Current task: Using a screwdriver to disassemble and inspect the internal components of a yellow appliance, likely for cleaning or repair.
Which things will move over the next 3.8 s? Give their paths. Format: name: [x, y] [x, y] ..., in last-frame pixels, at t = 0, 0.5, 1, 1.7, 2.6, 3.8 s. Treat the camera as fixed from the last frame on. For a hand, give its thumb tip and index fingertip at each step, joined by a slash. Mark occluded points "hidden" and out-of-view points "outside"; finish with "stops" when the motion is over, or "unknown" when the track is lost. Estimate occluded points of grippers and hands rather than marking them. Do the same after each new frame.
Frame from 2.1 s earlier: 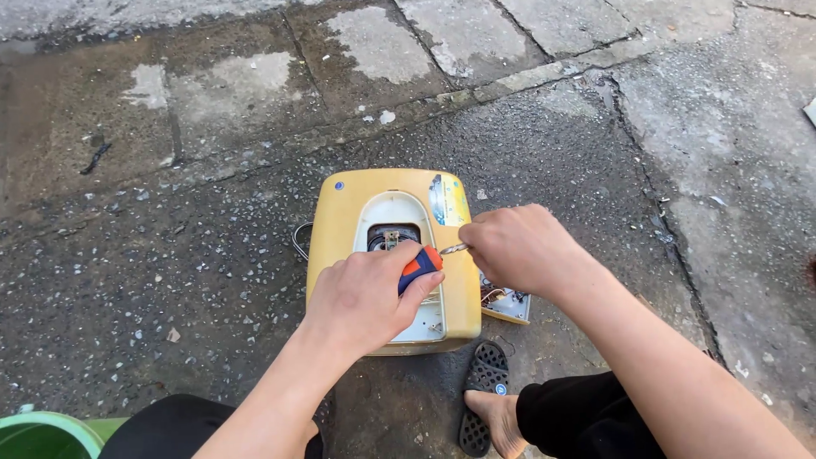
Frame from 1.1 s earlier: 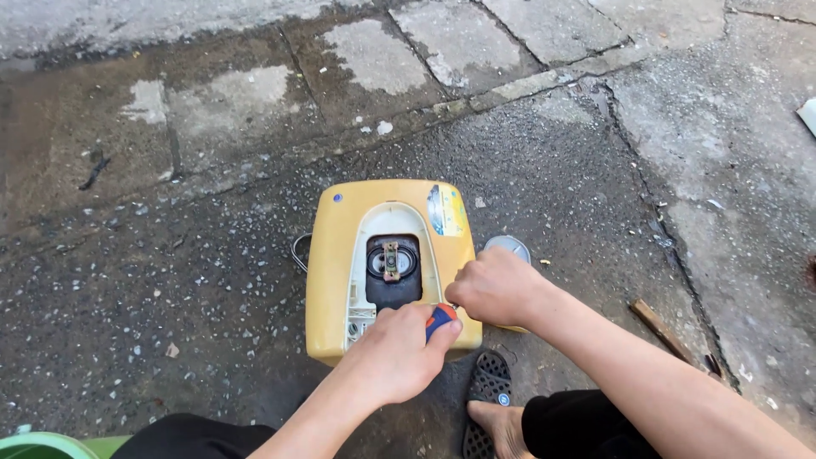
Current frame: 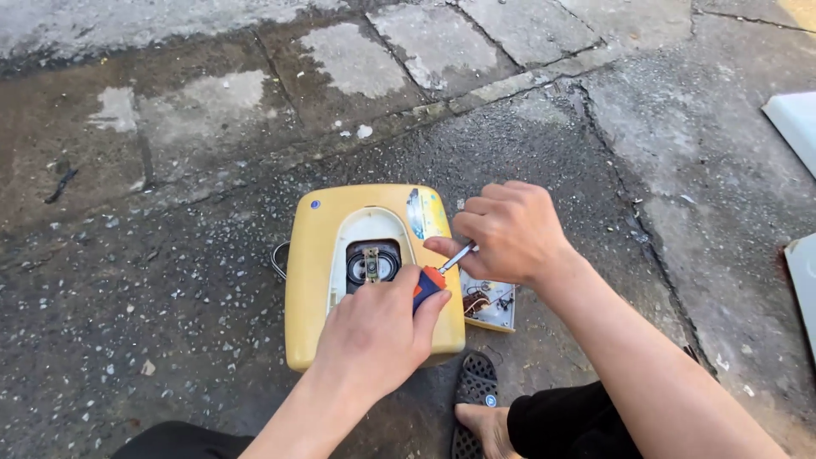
blue and orange screwdriver handle: [425, 287] [430, 291] [389, 266] [383, 269] [311, 198] [398, 277]
metal screwdriver shaft: [464, 252] [449, 274] [395, 235] [378, 222] [329, 168] [478, 202]
left hand: [438, 298]/[410, 294] [435, 302]/[407, 293] [397, 268]/[385, 265] [384, 261]/[374, 258] [318, 210]/[308, 201] [420, 282]/[413, 287]
right hand: [429, 235]/[474, 237] [459, 256]/[468, 263] [446, 262]/[427, 193] [444, 336]/[455, 262] [450, 319]/[456, 266] [470, 204]/[461, 201]

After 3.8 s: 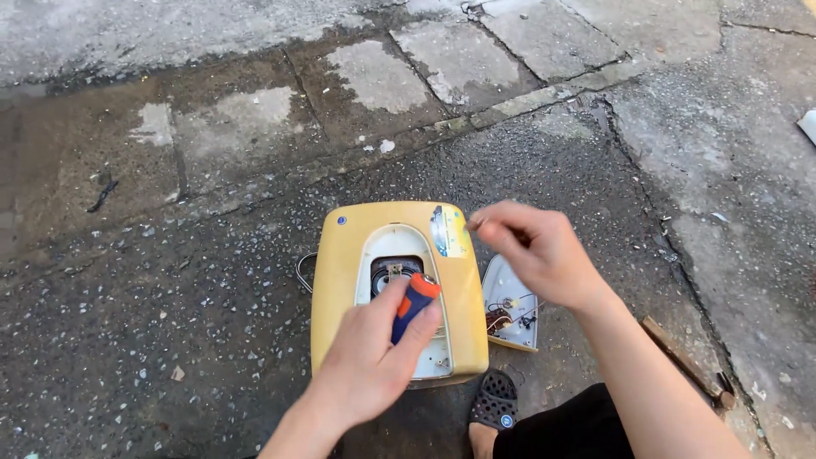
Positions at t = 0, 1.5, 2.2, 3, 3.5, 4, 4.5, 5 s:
blue and orange screwdriver handle: [411, 306] [405, 326] [413, 303] [422, 309] [391, 282] [369, 291] [419, 287] [424, 337]
metal screwdriver shaft: [491, 229] [438, 316] [461, 285] [449, 298] [437, 261] [421, 266] [494, 225] [562, 200]
left hand: [433, 312]/[426, 315] [410, 331]/[401, 319] [412, 319]/[409, 292] [421, 321]/[403, 307] [393, 296]/[376, 281] [371, 302]/[358, 295] [427, 301]/[405, 302] [436, 335]/[441, 350]
right hand: [483, 232]/[473, 228] [441, 315]/[459, 322] [463, 300]/[478, 289] [474, 294]/[475, 298] unknown

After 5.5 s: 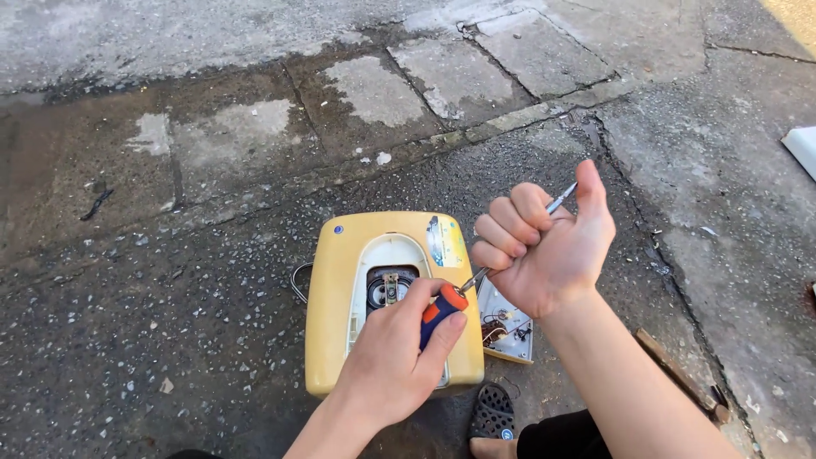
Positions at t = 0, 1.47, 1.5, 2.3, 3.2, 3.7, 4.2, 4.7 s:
blue and orange screwdriver handle: [435, 316] [448, 383] [449, 386] [455, 306] [441, 296] [387, 270] [371, 247] [375, 241]
metal screwdriver shaft: [520, 237] [527, 248] [526, 248] [499, 261] [490, 250] [454, 244] [386, 244] hidden
left hand: [456, 322]/[450, 302] [470, 330]/[501, 347] [473, 331]/[499, 347] [466, 319]/[446, 291] [454, 308]/[432, 280] [392, 282]/[392, 259] [360, 261]/[370, 241] [378, 249]/[389, 257]
right hand: [590, 163]/[557, 231] [581, 161]/[543, 246] [579, 164]/[542, 247] [568, 181]/[543, 232] [536, 195]/[508, 224] [471, 229]/[473, 239] [436, 344]/[454, 297] [433, 348]/[452, 299]

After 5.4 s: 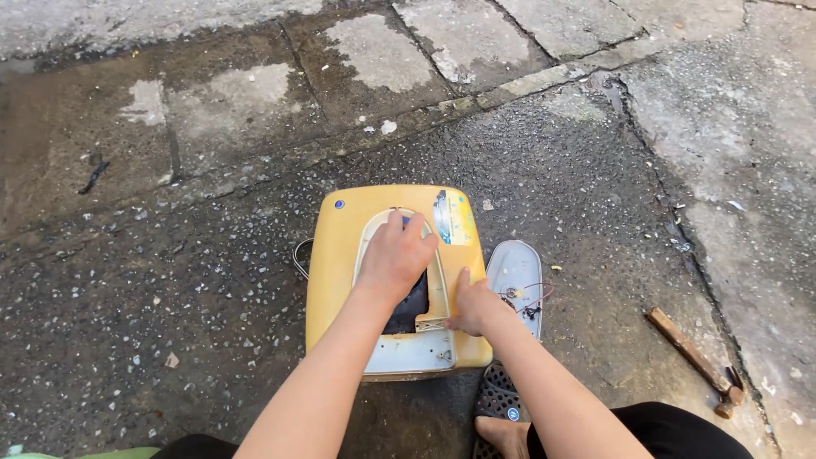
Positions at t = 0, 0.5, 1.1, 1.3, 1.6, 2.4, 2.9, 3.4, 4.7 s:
blue and orange screwdriver handle: [405, 223] [400, 219] [374, 252] [357, 250] [342, 271] [338, 272] [371, 261] [362, 242] [326, 222]
metal screwdriver shaft: hidden hidden hidden [373, 235] [354, 258] [350, 256] [384, 253] [431, 248] [498, 232]
left hand: [416, 235]/[419, 249] [413, 234]/[421, 244] [362, 274]/[377, 270] [339, 271]/[362, 268] [322, 295]/[347, 297] [324, 308]/[341, 295] [352, 291]/[371, 288] [352, 224]/[360, 205] [294, 165]/[305, 182]
right hand: [448, 326]/[468, 274] [445, 322]/[464, 273] [442, 313]/[462, 269] [426, 304]/[428, 267] [400, 305]/[400, 277] [409, 284]/[408, 259] [437, 273]/[440, 243] [442, 282]/[436, 234] [497, 211]/[475, 206]

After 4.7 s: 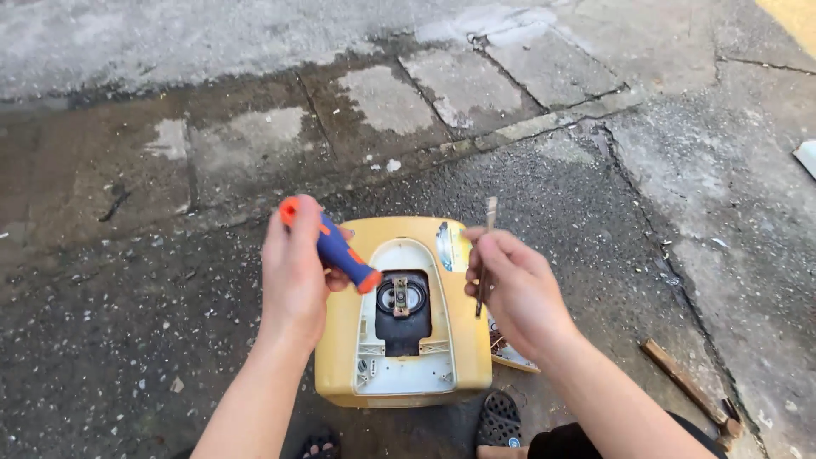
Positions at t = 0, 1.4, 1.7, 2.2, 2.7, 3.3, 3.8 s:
blue and orange screwdriver handle: [331, 245] [439, 281] [476, 293] [478, 317] [466, 296] [457, 306] [446, 301]
metal screwdriver shaft: [486, 256] [501, 227] [532, 228] [516, 256] [511, 258] stops
left hand: [306, 194]/[314, 210] [442, 307]/[455, 304] [484, 341]/[479, 336] [494, 359]/[513, 366] [476, 349]/[491, 348] [454, 353]/[475, 345] [459, 317]/[459, 285]
right hand: [484, 237]/[465, 233] [507, 218]/[502, 218] [547, 213]/[529, 195] [561, 175]/[557, 215] [524, 186]/[530, 220] [514, 193]/[546, 208] [528, 197]/[572, 224]

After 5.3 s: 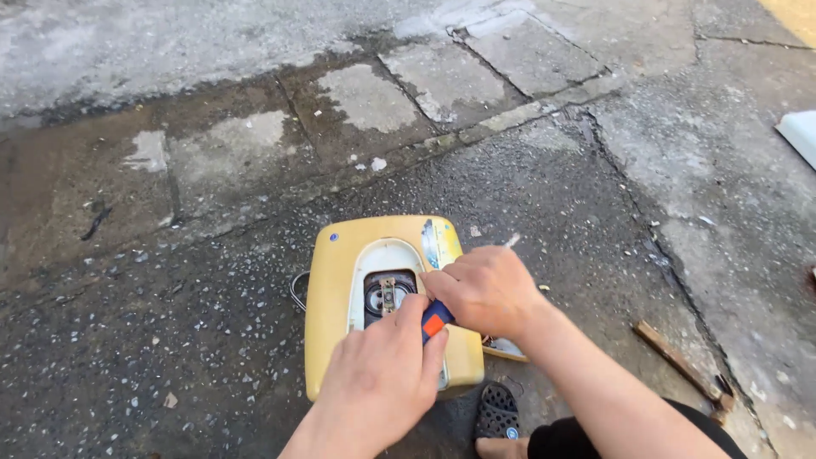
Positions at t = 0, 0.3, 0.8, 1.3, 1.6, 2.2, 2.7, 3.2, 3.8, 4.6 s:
blue and orange screwdriver handle: [433, 323] [434, 356] [387, 298] [447, 316] [456, 321] [408, 306] [395, 309] [402, 309] [421, 326] [428, 337]
metal screwdriver shaft: [505, 247] [507, 241] [510, 231] [535, 254] [538, 253] [492, 247] [466, 279] [450, 288] [464, 296] [456, 315]
left hand: [436, 341]/[418, 316] [450, 331]/[461, 351] [394, 325]/[395, 298] [455, 329]/[445, 293] [462, 336]/[454, 300] [418, 321]/[410, 285] [400, 322]/[396, 284] [399, 326]/[401, 288] [424, 334]/[422, 304] [433, 347]/[424, 344]
right hand: [435, 292]/[439, 286] [454, 278]/[464, 289] [508, 233]/[543, 259] [605, 195]/[590, 246] [598, 193]/[586, 244] [485, 263]/[499, 277] [475, 285]/[475, 274] [484, 292]/[455, 281] [473, 284]/[474, 287] [463, 312]/[470, 315]

